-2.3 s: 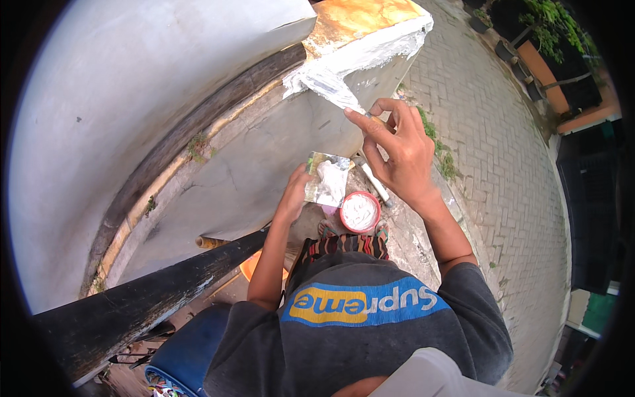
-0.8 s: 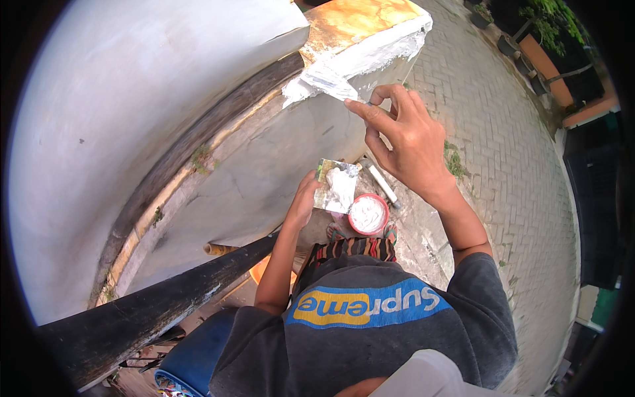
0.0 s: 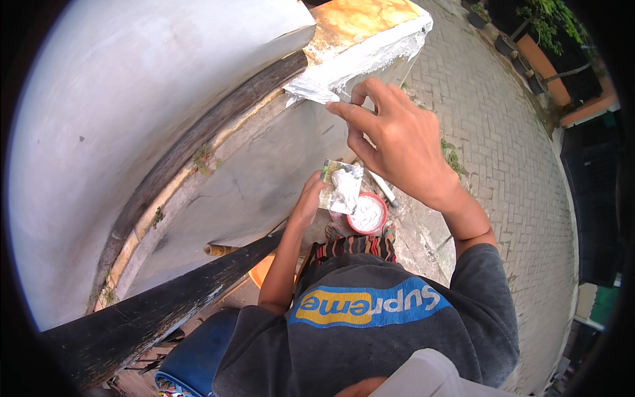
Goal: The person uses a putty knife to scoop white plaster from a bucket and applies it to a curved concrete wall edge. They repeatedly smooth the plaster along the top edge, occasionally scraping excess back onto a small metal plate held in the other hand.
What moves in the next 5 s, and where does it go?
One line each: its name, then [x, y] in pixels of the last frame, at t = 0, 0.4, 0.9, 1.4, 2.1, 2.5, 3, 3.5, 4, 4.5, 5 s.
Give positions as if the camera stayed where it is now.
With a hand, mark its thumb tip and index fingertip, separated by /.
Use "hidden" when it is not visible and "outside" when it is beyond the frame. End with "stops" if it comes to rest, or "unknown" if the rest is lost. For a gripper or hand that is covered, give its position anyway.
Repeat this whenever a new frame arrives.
putty knife: [322, 96] [315, 103] [308, 109] [321, 101] [343, 92] [321, 98] [322, 101] [334, 85] [322, 83] [311, 90] [321, 106]
small rectangular metal plate: [340, 188] [342, 193] [344, 194] [344, 196] [347, 197] stops
left hand: [326, 184]/[335, 172] [329, 189]/[336, 176] [330, 190]/[339, 181] [331, 194]/[337, 177] [334, 193]/[338, 176] [335, 194]/[341, 178] stops
right hand: [361, 133]/[343, 112] [358, 127]/[335, 114] [348, 140]/[323, 124] [359, 139]/[341, 120] [376, 130]/[364, 112] [355, 132]/[335, 114] [357, 137]/[340, 118] [369, 113]/[351, 99] [361, 104]/[346, 93] [354, 109]/[342, 100] [360, 138]/[340, 123]

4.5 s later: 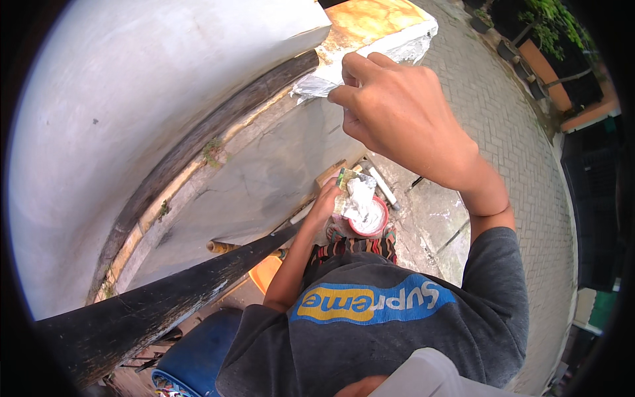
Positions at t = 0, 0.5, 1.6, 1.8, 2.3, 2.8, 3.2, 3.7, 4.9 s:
putty knife: [321, 89] [330, 105] [342, 97] [353, 90] [394, 128] [389, 180] [415, 162] [392, 187] [381, 83]
small rectangular metal plate: [354, 195] [354, 197] [354, 198] [354, 197] [345, 171] [348, 166] [352, 181] [348, 181] [345, 149]
left hand: [339, 190]/[348, 178] [341, 191]/[348, 180] [341, 193]/[347, 179] [340, 191]/[343, 178] [326, 170]/[339, 156] [328, 167]/[344, 151] [333, 170]/[339, 157] [332, 174]/[342, 168] [322, 140]/[337, 128]
right hand: [362, 108]/[351, 99] [366, 137]/[348, 122] [374, 128]/[358, 113] [381, 120]/[366, 104] [410, 155]/[403, 135] [408, 203]/[400, 189] [434, 170]/[424, 164] [411, 187]/[402, 187] [406, 115]/[395, 91]

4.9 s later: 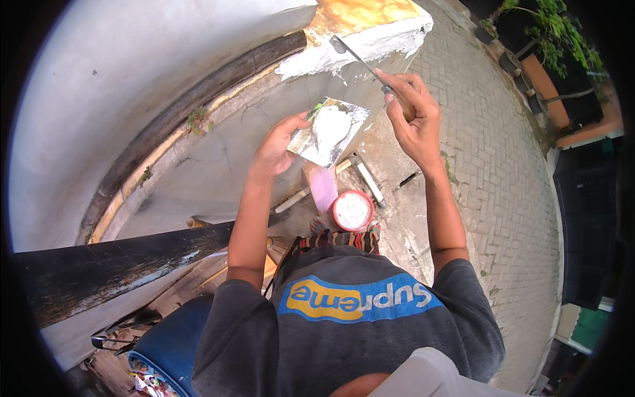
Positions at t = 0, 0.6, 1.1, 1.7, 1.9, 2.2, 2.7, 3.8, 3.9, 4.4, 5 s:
putty knife: [366, 66] [355, 66] [352, 57] [330, 59] [335, 62] [359, 55] [355, 58] [366, 63] [364, 65] [336, 67] [359, 60]
small rectangular metal plate: [328, 132] [327, 139] [338, 113] [334, 108] [334, 109] [336, 106] [340, 109] [347, 117] [347, 118] [349, 118] [344, 117]
left hand: [306, 121]/[323, 112] [321, 152]/[321, 131] [345, 119]/[342, 106] [344, 118]/[328, 101] [345, 119]/[328, 103] [348, 117]/[332, 101] [352, 119]/[335, 102] [357, 131]/[347, 116] [357, 132]/[347, 117] [361, 131]/[348, 117] [355, 132]/[343, 116]
right hand: [390, 99]/[379, 74] [389, 90]/[370, 70] [392, 72]/[368, 59] [371, 61]/[346, 54] [376, 63]/[352, 57] [397, 60]/[375, 53] [394, 68]/[371, 58] [407, 71]/[384, 60] [405, 72]/[380, 63] [377, 65]/[351, 65] [391, 62]/[373, 60]

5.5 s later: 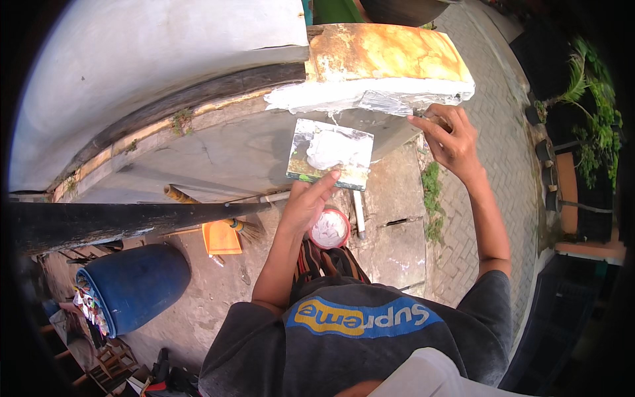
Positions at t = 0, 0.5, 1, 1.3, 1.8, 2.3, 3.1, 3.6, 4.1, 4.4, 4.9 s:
putty knife: [399, 107] [370, 105] [334, 120] [348, 107] [346, 107] [347, 108] [340, 117] [328, 127] [349, 127] [347, 110] [352, 106]
small rectangular metal plate: [330, 154] [329, 153] [328, 156] [326, 156] [324, 156] [324, 155] [319, 157] stops
left hand: [331, 175]/[330, 153] [331, 174]/[330, 153] [332, 173]/[331, 152] [330, 178]/[327, 156] [327, 178]/[325, 154] [326, 176]/[324, 153] [322, 176]/[321, 155] stops
right hand: [429, 129]/[411, 117] [403, 121]/[383, 112] [376, 133]/[349, 127] [385, 123]/[361, 116] [384, 124]/[359, 115] [385, 128]/[361, 115] [380, 146]/[358, 124] [369, 150]/[342, 135] [393, 151]/[364, 136] [384, 128]/[356, 118] [391, 124]/[365, 113]

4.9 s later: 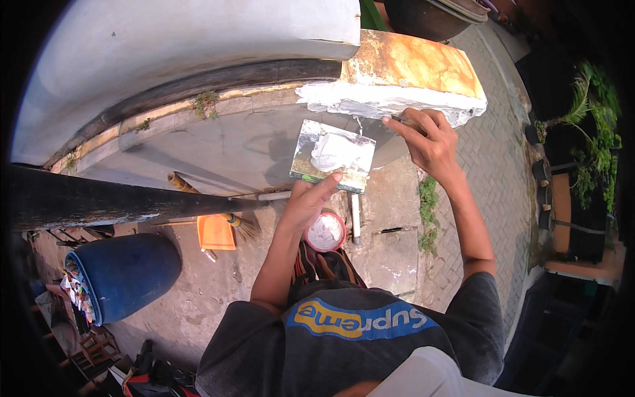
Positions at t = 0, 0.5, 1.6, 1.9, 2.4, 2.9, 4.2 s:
putty knife: [375, 111] [379, 160] [375, 200] [402, 196] [383, 217] [366, 238] [383, 122]
small rectangular metal plate: [333, 156] [333, 164] [326, 196] [316, 201] [297, 224] [308, 217] [307, 198]
left hand: [337, 176]/[334, 153] [330, 182]/[334, 158] [308, 204]/[322, 179] [299, 209]/[312, 183] [288, 199]/[317, 195] [304, 190]/[323, 190] [287, 193]/[298, 173]
right hand: [409, 132]/[388, 119] [405, 183]/[393, 166] [403, 216]/[389, 208] [424, 216]/[413, 203] [416, 215]/[398, 209] [397, 235]/[380, 231] [406, 132]/[397, 128]

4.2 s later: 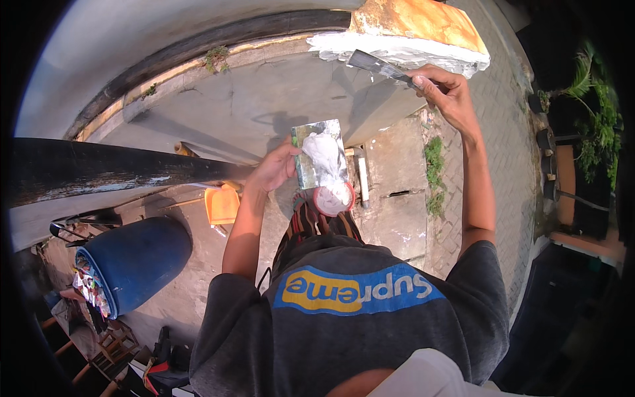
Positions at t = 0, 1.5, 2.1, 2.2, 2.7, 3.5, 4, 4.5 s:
putty knife: [392, 71] [409, 52] [387, 67] [383, 61] [388, 61] [396, 69] [410, 70] [422, 73]
small rectangular metal plate: [319, 154] hidden [329, 147] [327, 148] [328, 151] [332, 137] stops
right hand: [415, 80]/[406, 77] [430, 62]/[427, 58] [409, 68]/[411, 62] [407, 65]/[408, 59] [411, 66]/[407, 63] [415, 72]/[411, 70] [427, 75]/[423, 72] [439, 77]/[435, 75]

